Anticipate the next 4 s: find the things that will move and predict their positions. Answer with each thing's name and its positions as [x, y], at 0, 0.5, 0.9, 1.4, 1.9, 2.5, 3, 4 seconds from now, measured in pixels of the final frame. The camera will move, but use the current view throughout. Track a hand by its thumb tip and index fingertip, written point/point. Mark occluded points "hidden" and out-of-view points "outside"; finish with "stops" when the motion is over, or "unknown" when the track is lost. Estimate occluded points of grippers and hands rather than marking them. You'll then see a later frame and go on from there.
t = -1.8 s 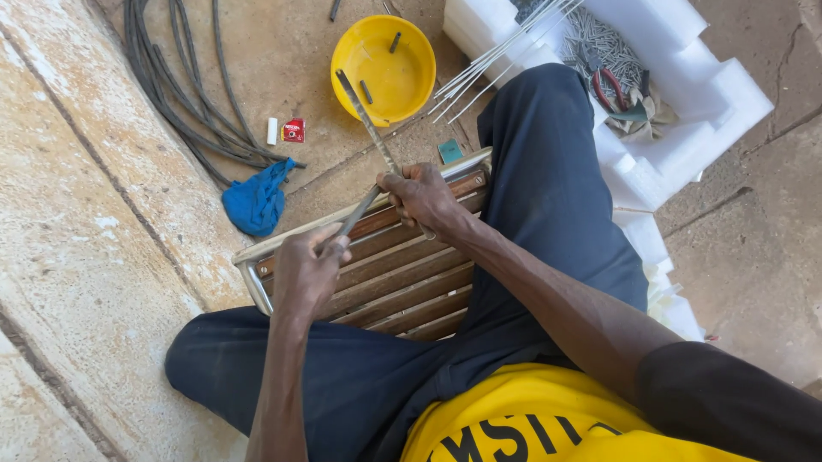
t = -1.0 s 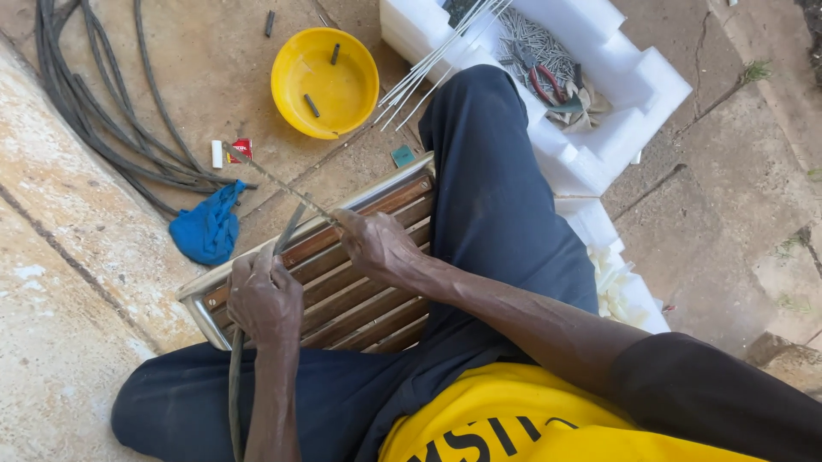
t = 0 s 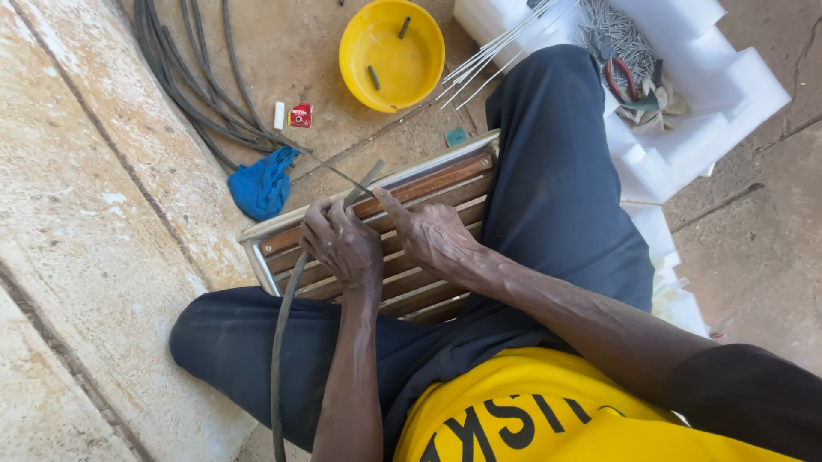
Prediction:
hacksaw blade: [344, 176] [338, 178] [327, 180] [346, 194] [344, 192] [338, 197] [345, 188] [342, 186]
long gray rubber hose: [283, 314] [286, 314] [285, 317] [291, 301] [301, 289] [294, 295] [289, 298] [283, 306]
right hand: [401, 228]/[381, 195] [407, 230]/[377, 199] [408, 234]/[378, 207] [401, 239]/[379, 215] [398, 235]/[375, 207] [385, 224]/[359, 192] [397, 235]/[382, 218] [413, 228]/[394, 217]

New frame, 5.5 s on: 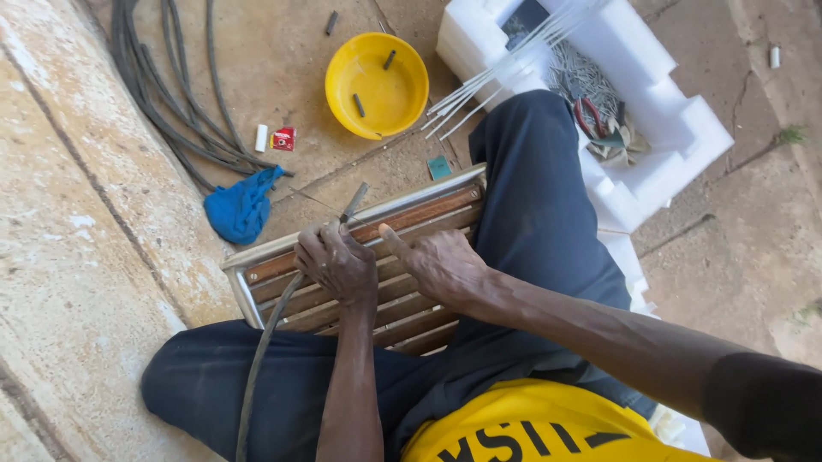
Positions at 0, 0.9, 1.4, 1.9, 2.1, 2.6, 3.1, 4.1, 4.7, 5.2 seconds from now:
hacksaw blade: [337, 210] [338, 212] [344, 206] [349, 206] [349, 207] [348, 208] [354, 182] [743, 135] [622, 101] [562, 85]
long gray rubber hose: [268, 331] [258, 337] [263, 335] [264, 336] [261, 331] [262, 328] [281, 298] [415, 173] [435, 139] [433, 93]
left hand: [342, 224]/[339, 230] [343, 224]/[339, 230] [348, 220]/[343, 229] [350, 219]/[346, 228] [347, 224]/[345, 226] [355, 220]/[345, 231] [379, 206]/[363, 206] [461, 138]/[452, 129] [450, 130]/[440, 124] unknown
right hand: [414, 262]/[393, 244] [383, 246]/[368, 234] [378, 236]/[349, 211] [374, 236]/[359, 224] [425, 265]/[401, 240] [378, 234]/[359, 221] [404, 243]/[384, 206] [697, 184]/[684, 180] [624, 188]/[624, 197] [555, 134]/[580, 129]

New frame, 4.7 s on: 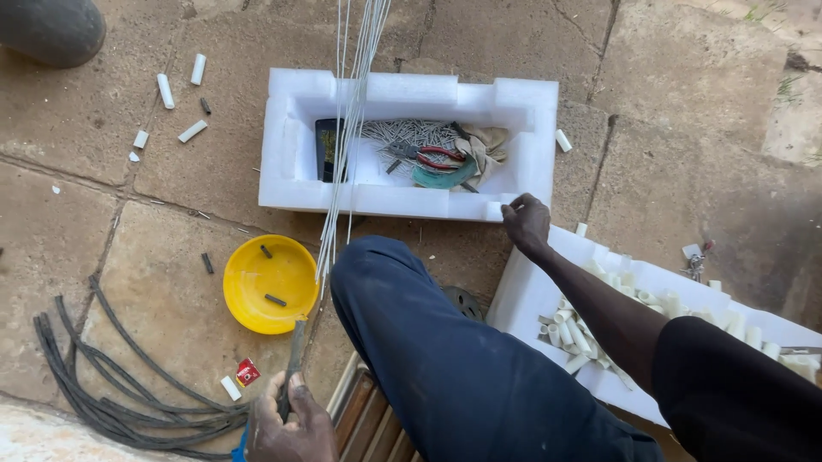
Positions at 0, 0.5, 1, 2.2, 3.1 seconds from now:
hacksaw blade: [425, 174] [386, 174] [526, 124] [534, 146] [504, 139]
long gray rubber hose: [285, 398] [266, 341] [251, 296] [296, 295] [283, 298]
white foam box holding tools: [408, 145] [408, 145] [412, 153] [431, 174] [403, 176]
right hand: [504, 205]/[511, 210] [416, 212]/[431, 189] [516, 160]/[546, 168] [524, 196]/[575, 188] [505, 185]/[538, 193]

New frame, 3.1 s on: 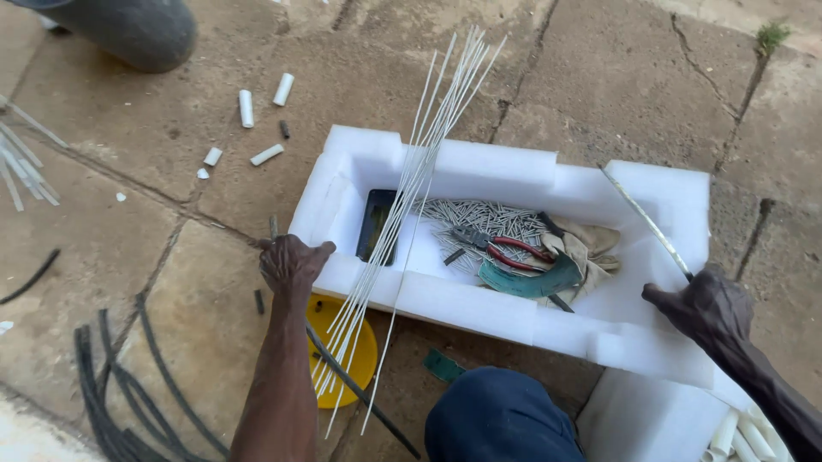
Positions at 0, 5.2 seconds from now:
white foam box holding tools: [507, 250] outside

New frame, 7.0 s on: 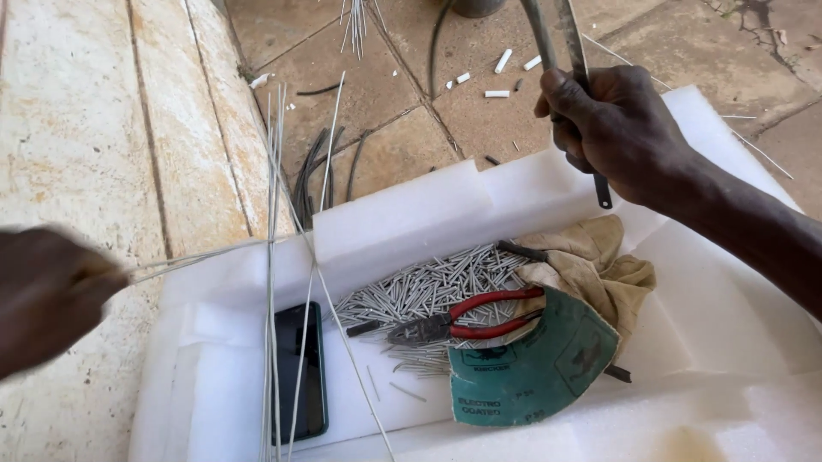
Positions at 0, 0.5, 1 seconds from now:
long gray rubber hose: [537, 26] [546, 57] [537, 57]
bundle of long thin metal wires: [275, 295] [275, 295] [299, 286]

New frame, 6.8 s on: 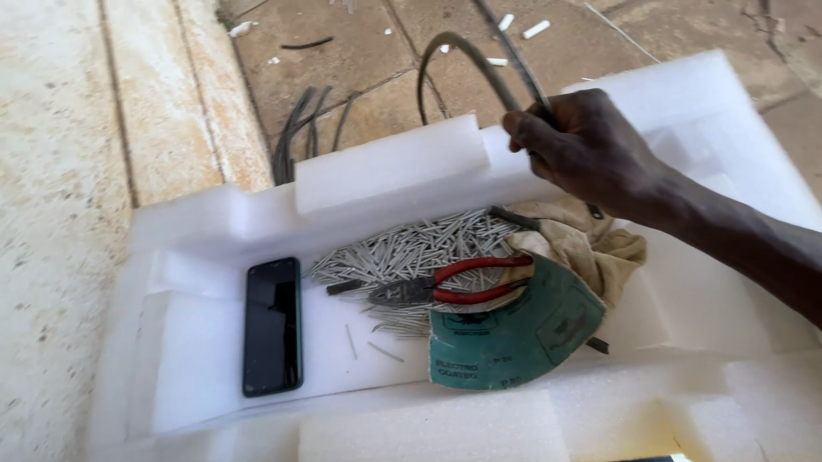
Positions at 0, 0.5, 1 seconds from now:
hacksaw blade: [524, 74] [517, 58] [440, 195]
long gray rubber hose: [447, 38] [465, 24] [376, 150]
right hand: [508, 122]/[513, 159] [511, 110]/[516, 153] [471, 232]/[493, 254]

